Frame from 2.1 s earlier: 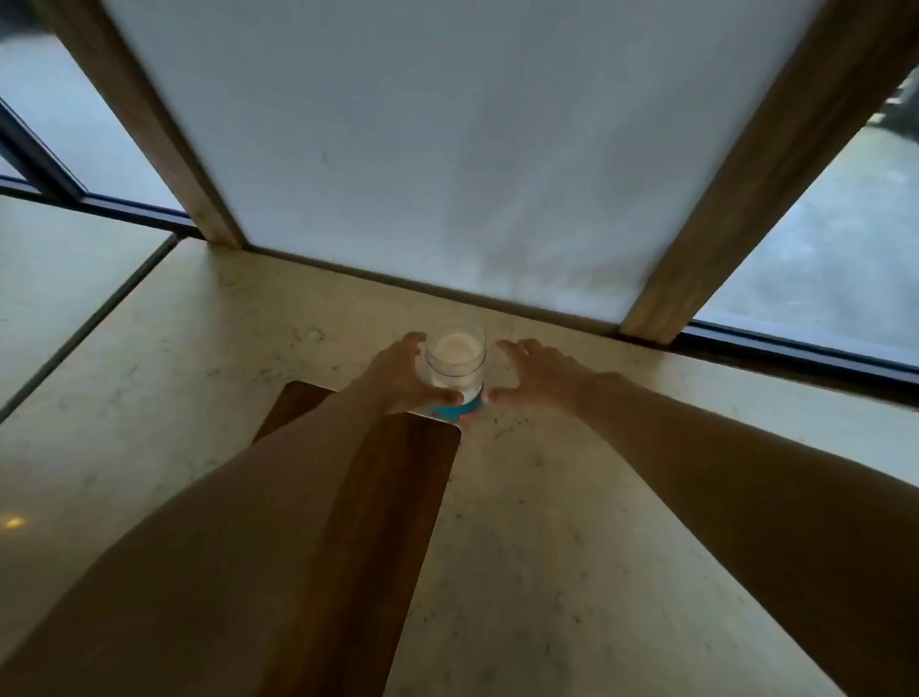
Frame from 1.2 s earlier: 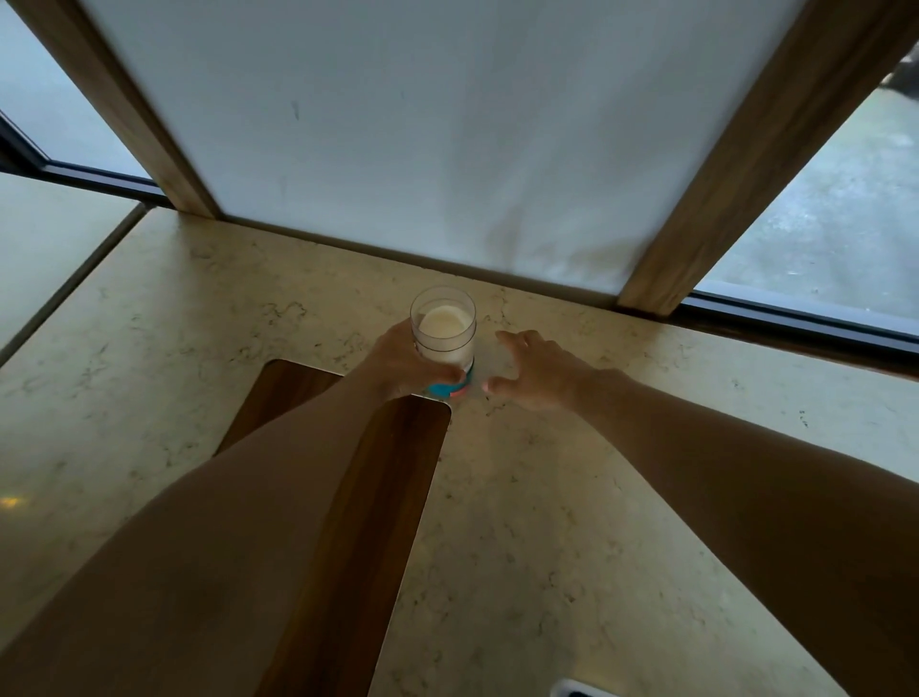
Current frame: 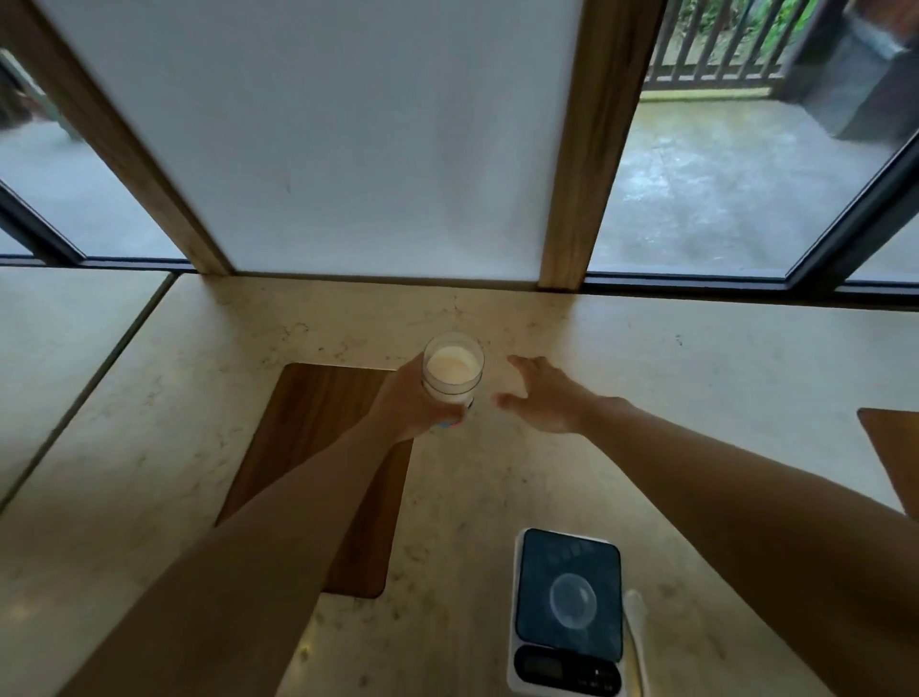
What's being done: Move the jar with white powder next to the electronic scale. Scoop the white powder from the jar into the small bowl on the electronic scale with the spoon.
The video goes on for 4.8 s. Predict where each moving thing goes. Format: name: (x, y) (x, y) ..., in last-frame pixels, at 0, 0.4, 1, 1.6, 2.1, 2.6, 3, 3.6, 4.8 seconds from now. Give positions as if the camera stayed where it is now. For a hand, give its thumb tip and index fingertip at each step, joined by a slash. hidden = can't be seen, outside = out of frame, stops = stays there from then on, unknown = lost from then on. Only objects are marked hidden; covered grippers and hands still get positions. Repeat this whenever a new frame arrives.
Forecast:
clear jar of white powder with teal base: (452, 377) (475, 425) (494, 511) (498, 559) (500, 568) (501, 560) (506, 555) (503, 558) (510, 571)
white plastic spoon: (638, 639) (638, 639) (638, 639) (638, 639) (640, 639) (664, 609) (632, 553) (572, 546) (537, 588)
left hand: (468, 415)/(454, 359) (487, 475)/(470, 414) (511, 567)/(488, 489) (512, 615)/(492, 528) (515, 624)/(494, 537) (515, 617)/(494, 530) (519, 612)/(497, 528) (520, 616)/(498, 527) (516, 627)/(504, 539)
right hand: (490, 397)/(512, 355) (528, 465)/(550, 419) (621, 576)/(630, 554) (639, 693)/outside (642, 691)/outside (655, 663)/(664, 687) (646, 611)/(646, 620) (622, 600)/(620, 595) (581, 590)/(580, 618)

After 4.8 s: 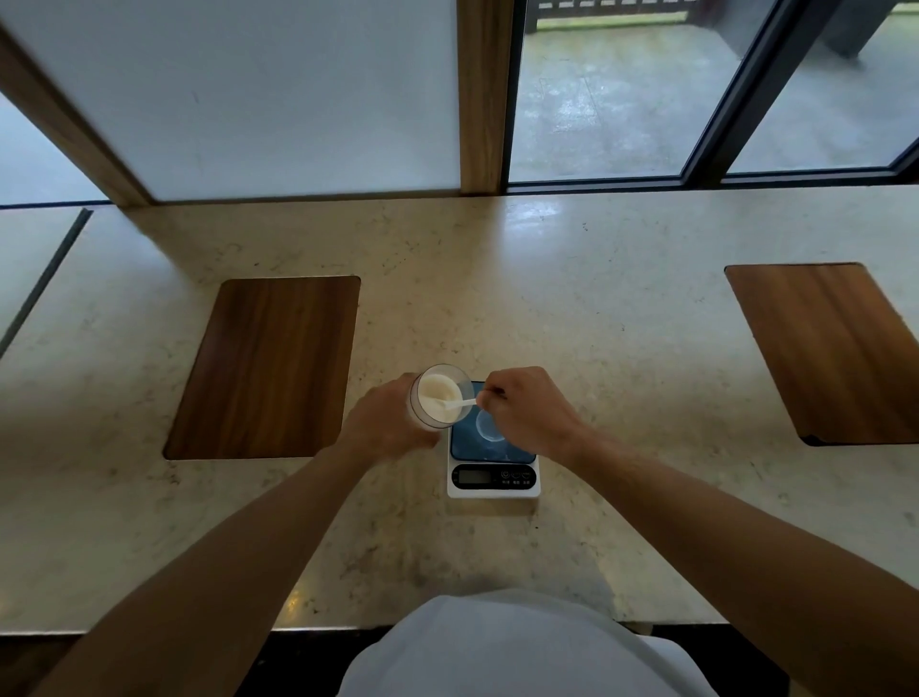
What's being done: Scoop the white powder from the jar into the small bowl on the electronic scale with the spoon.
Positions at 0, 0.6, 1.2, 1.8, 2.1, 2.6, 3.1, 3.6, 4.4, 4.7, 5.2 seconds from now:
clear jar of white powder with teal base: (438, 398) (437, 394) (428, 393) (417, 402) (414, 404) (415, 405) (420, 404) (425, 407) (432, 412) (431, 412) (435, 419)
white plastic spoon: (459, 404) (458, 395) (481, 379) (520, 420) (520, 424) (519, 420) (524, 415) (522, 399) (453, 405) (451, 410) (457, 420)
left hand: (445, 436)/(432, 377) (449, 432)/(429, 379) (447, 428)/(425, 378) (433, 438)/(411, 393) (431, 442)/(408, 393) (432, 441)/(409, 394) (435, 440)/(412, 393) (439, 440)/(417, 393) (445, 448)/(423, 395) (444, 448)/(425, 395) (442, 459)/(429, 399)
right hand: (488, 388)/(490, 411) (495, 381)/(488, 399) (525, 369)/(515, 389) (556, 411)/(551, 428) (548, 418)/(546, 435) (543, 416)/(545, 433) (546, 420)/(552, 433) (547, 410)/(553, 417) (475, 417)/(481, 420) (471, 412)/(476, 417) (478, 404)/(480, 426)

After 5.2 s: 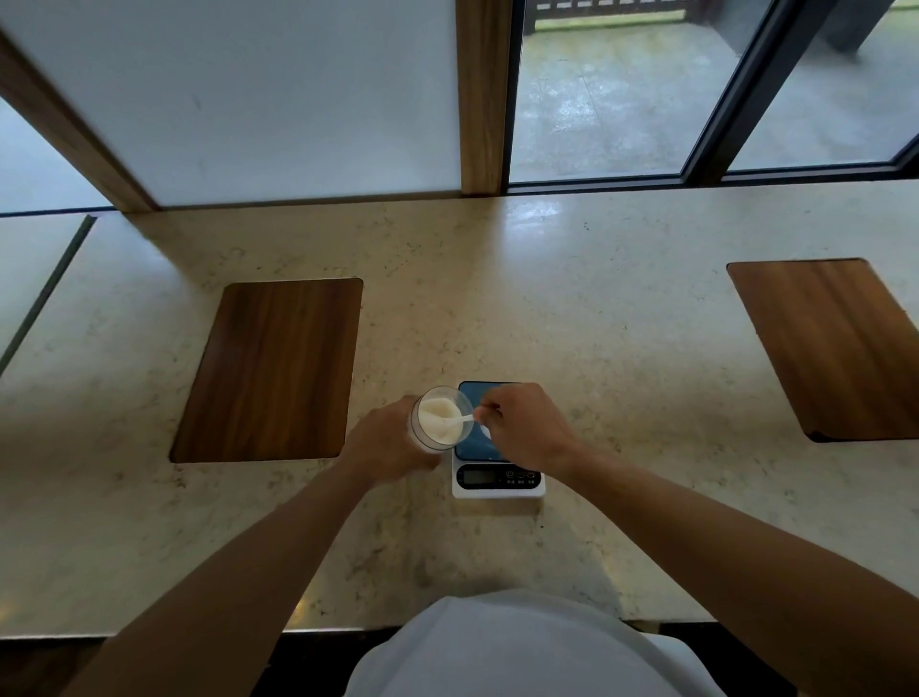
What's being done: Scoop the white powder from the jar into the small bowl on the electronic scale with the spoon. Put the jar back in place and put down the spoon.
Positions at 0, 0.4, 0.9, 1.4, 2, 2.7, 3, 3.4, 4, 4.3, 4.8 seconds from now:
clear jar of white powder with teal base: (439, 420) (436, 414) (432, 410) (415, 412) (413, 413) (417, 411) (421, 410) (426, 409) (429, 401) (420, 384) (399, 338)
white plastic spoon: (461, 420) (461, 413) (472, 394) (514, 400) (523, 422) (524, 414) (524, 409) (531, 409) (520, 374) (498, 354) (449, 307)
left hand: (446, 459)/(433, 399) (446, 454)/(427, 395) (448, 440)/(428, 396) (432, 448)/(407, 401) (430, 451)/(405, 403) (435, 447)/(410, 400) (436, 445)/(412, 398) (444, 445)/(419, 396) (445, 436)/(421, 388) (436, 419)/(413, 375) (415, 367)/(393, 333)
right hand: (482, 404)/(484, 426) (487, 399)/(484, 420) (512, 386)/(509, 401) (551, 393)/(546, 411) (552, 414)/(552, 427) (548, 409)/(551, 423) (546, 407)/(551, 419) (556, 414)/(560, 421) (543, 397)/(530, 405) (516, 377)/(502, 386) (466, 327)/(456, 334)

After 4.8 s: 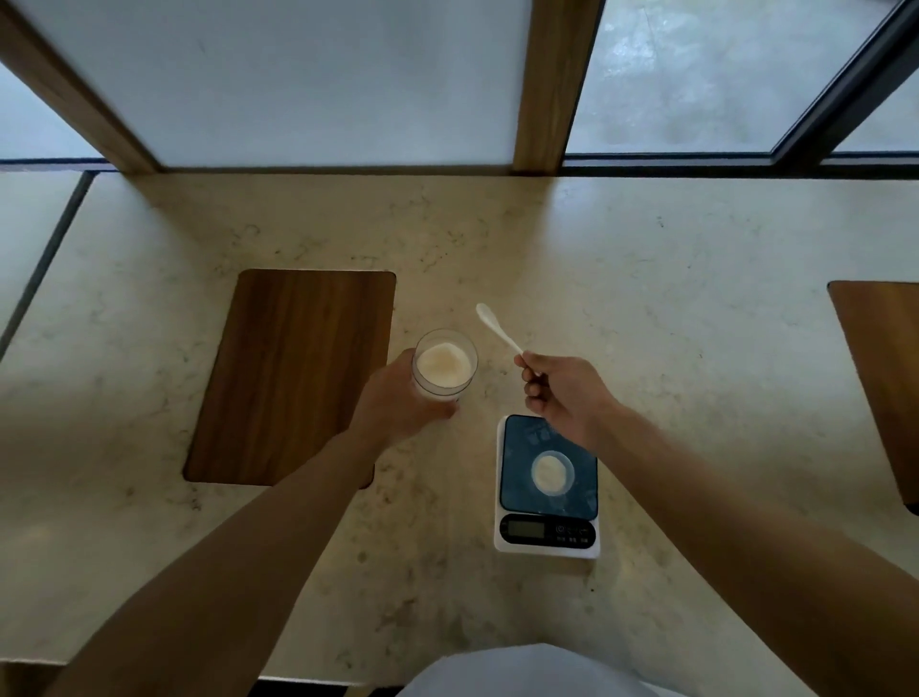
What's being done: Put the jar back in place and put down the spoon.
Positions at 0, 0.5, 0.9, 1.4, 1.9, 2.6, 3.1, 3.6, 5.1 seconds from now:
clear jar of white powder with teal base: (444, 368) (415, 288) (398, 229) (390, 216) stops
white plastic spoon: (504, 335) (477, 282) (462, 264) (449, 252) (445, 252) (483, 268) (566, 358) (625, 470) (616, 503)
left hand: (462, 406)/(435, 356) (437, 319)/(403, 275) (426, 254)/(385, 227) (417, 236)/(380, 209) (412, 239)/(373, 206) (428, 280)/(362, 239) (489, 392)/(430, 312) (521, 490)/(467, 399) (528, 524)/(477, 436)
right hand: (523, 361)/(511, 367) (490, 307)/(480, 308) (473, 292)/(474, 293) (458, 273)/(453, 275) (458, 273)/(450, 271) (494, 302)/(484, 301) (574, 390)/(570, 388) (630, 505)/(628, 507) (622, 536)/(615, 544)

